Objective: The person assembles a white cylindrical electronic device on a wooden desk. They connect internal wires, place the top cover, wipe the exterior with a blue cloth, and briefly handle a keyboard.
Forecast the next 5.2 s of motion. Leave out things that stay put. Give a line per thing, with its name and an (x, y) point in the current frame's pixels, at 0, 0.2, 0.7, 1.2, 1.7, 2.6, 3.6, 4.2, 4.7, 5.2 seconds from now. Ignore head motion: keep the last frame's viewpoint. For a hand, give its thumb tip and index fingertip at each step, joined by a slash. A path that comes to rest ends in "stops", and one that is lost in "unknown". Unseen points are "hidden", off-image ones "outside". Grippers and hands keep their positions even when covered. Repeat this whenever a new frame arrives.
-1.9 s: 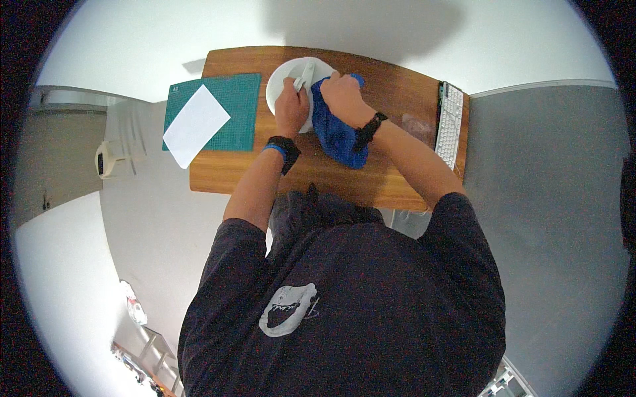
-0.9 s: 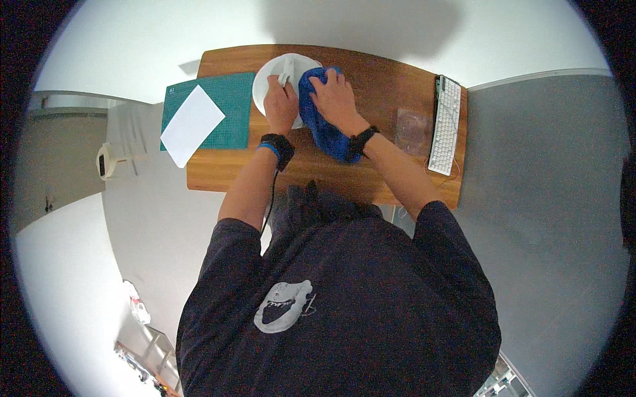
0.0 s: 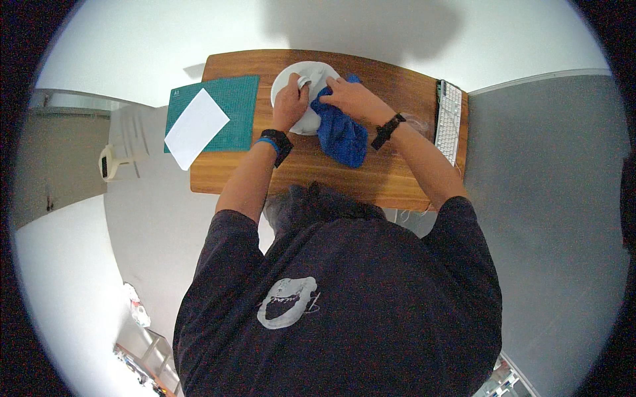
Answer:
blue cloth: (341, 127) (343, 131) (368, 113) stops
white wired keyboard with black underside: (448, 124) (448, 124) (448, 124) (448, 124) (448, 124) (448, 124) (448, 124) (448, 124) (450, 132) (435, 128)
clear plastic tray: (416, 127) (416, 127) (416, 127) (416, 127) (416, 127) (416, 127) (413, 105) (406, 94) stops
left hand: (306, 86)/(299, 81) (310, 87)/(304, 80) (312, 91)/(310, 78) (317, 90)/(310, 79) (316, 87)/(310, 82) (316, 98)/(310, 85) (311, 82)/(304, 71) (304, 91)/(296, 81) (307, 90)/(300, 80) (301, 94)/(295, 83)
right hand: (333, 103)/(323, 100) (355, 98)/(351, 89) (322, 97)/(319, 82) (339, 112)/(336, 104) (335, 108)/(331, 100) (322, 100)/(329, 98) (395, 129)/(399, 118) (424, 136)/(442, 137) (427, 148)/(452, 160) (419, 137)/(420, 138)

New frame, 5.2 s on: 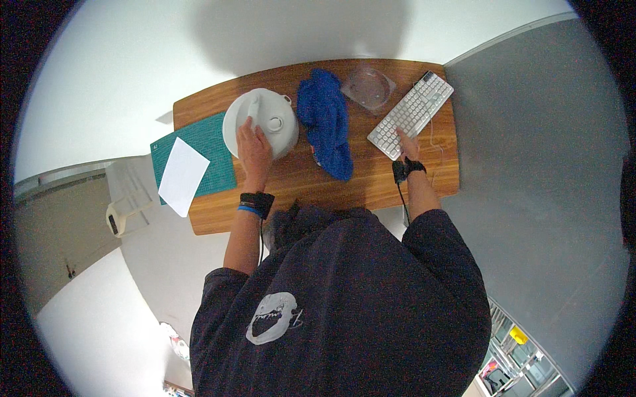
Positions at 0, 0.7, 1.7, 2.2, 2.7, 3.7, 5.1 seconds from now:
white wired keyboard with black underside: (411, 114) (407, 94) (310, 119) (255, 124) (285, 138) (318, 128) (335, 125)
left hand: (259, 128)/(249, 118) (242, 145)/(234, 135) (306, 133)/(306, 120) (235, 123)/(249, 110) (253, 122)/(281, 110) (316, 123)/(309, 113) (326, 125)/(324, 122)
right hand: (398, 127)/(401, 126) (398, 135)/(408, 123) (336, 140)/(330, 125) (356, 143)/(360, 141) (327, 142)/(317, 144) (319, 143)/(333, 112) (333, 134)/(331, 122)

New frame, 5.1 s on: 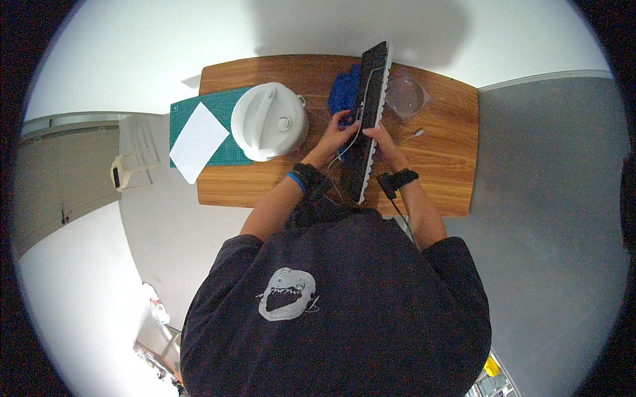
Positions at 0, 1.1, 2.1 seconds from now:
blue cloth: (344, 97) (384, 114) (395, 121)
white wired keyboard with black underside: (367, 121) (328, 121) (321, 133)
left hand: (356, 119)/(354, 116) (319, 127)/(312, 116) (313, 140)/(301, 135)
right hand: (363, 129)/(362, 118) (401, 152)/(402, 136) (341, 155)/(346, 135)

